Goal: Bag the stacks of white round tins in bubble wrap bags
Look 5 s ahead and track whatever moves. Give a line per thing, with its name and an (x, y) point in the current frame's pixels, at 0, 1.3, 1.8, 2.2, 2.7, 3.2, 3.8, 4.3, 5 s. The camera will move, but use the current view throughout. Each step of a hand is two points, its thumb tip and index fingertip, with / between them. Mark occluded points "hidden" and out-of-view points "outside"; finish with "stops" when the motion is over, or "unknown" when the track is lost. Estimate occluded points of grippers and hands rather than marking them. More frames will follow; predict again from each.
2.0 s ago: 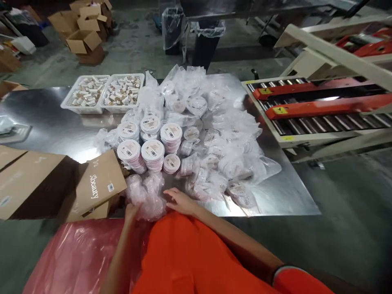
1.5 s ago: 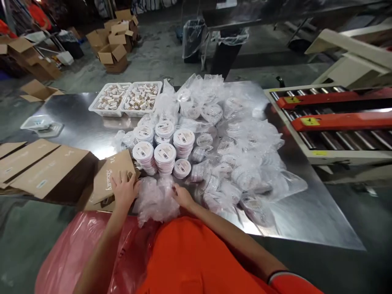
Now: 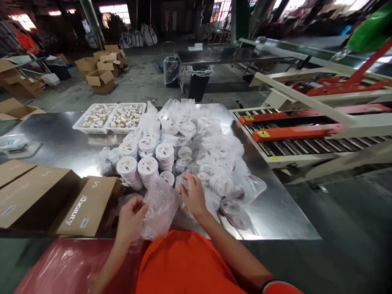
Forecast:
stack of white round tins: (165, 154) (166, 155) (169, 155) (171, 156) (169, 205) (173, 213) (174, 211) (178, 201) (175, 218)
bubble wrap bag: (159, 209) hidden hidden hidden (157, 223) (158, 213) (167, 216) (172, 206) (169, 220)
right hand: (180, 186)/(180, 183) (165, 151)/(169, 150) unknown

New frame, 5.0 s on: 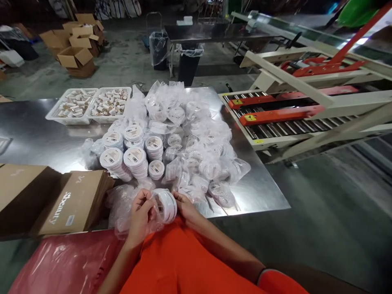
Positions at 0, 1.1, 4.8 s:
stack of white round tins: (164, 206) (178, 146) (174, 149)
bubble wrap bag: (158, 209) (182, 146) (176, 149)
left hand: (155, 200)/(147, 201) (133, 215)/(135, 217) (134, 249)/(133, 255)
right hand: (168, 197)/(170, 201) (191, 143)/(186, 142) (145, 195)/(151, 198)

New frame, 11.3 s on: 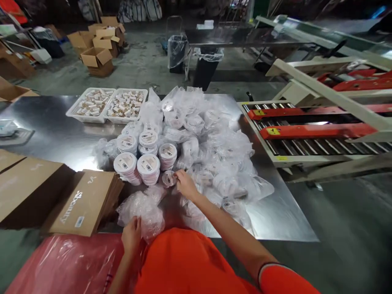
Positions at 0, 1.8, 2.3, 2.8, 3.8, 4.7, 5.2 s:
stack of white round tins: (169, 178) (173, 207) (170, 218) (177, 219) (174, 215) (172, 222) (173, 225)
bubble wrap bag: (147, 216) hidden (154, 209) (154, 209) (159, 204) (161, 211) (168, 214)
right hand: (178, 177)/(175, 174) (175, 204)/(170, 204) (168, 224)/(171, 204) (176, 225)/(179, 207) (169, 222)/(175, 207) (180, 206)/(174, 213) (177, 216)/(180, 219)

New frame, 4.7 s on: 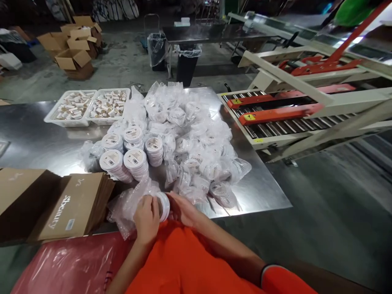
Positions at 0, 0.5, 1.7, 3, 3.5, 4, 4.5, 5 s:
stack of white round tins: (161, 207) (164, 211) (165, 200) (170, 202) (186, 166) (184, 130) stops
bubble wrap bag: (150, 198) (158, 202) (160, 194) (168, 202) (184, 167) (187, 130) stops
bubble wrap bag: hidden hidden hidden hidden (143, 198) (134, 204) (137, 202) (137, 205)
left hand: (155, 198)/(156, 207) (153, 207)/(150, 218) (156, 202)/(157, 203) unknown
right hand: (167, 192)/(164, 200) (168, 203)/(170, 205) (162, 212)/(165, 199) (179, 199)/(171, 201) (191, 160)/(193, 167) (194, 125)/(190, 122) (157, 152)/(157, 155) (154, 144)/(157, 146)

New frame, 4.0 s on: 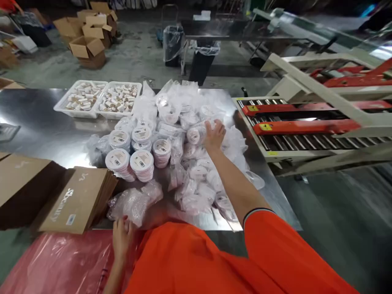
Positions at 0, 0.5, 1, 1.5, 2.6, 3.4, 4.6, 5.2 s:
stack of white round tins: (162, 149) (162, 149) (162, 150) (165, 219) (167, 215) (167, 206) (171, 211) (169, 209)
bubble wrap bag: (136, 205) (139, 205) (140, 209) (142, 205) (145, 208) (153, 205) (167, 213) (166, 210)
left hand: (133, 219)/(130, 216) (121, 208)/(123, 208) (129, 215)/(128, 219) (148, 210)/(145, 221) (145, 215)/(144, 228) (159, 212)/(157, 223) (161, 208)/(159, 211) (155, 210)/(154, 213)
right hand: (208, 131)/(203, 127) (166, 156)/(164, 159) (163, 147)/(166, 149) (178, 221)/(170, 207) (168, 229)/(166, 206) (170, 217)/(173, 199) (177, 205)/(177, 204) (184, 204)/(177, 208)

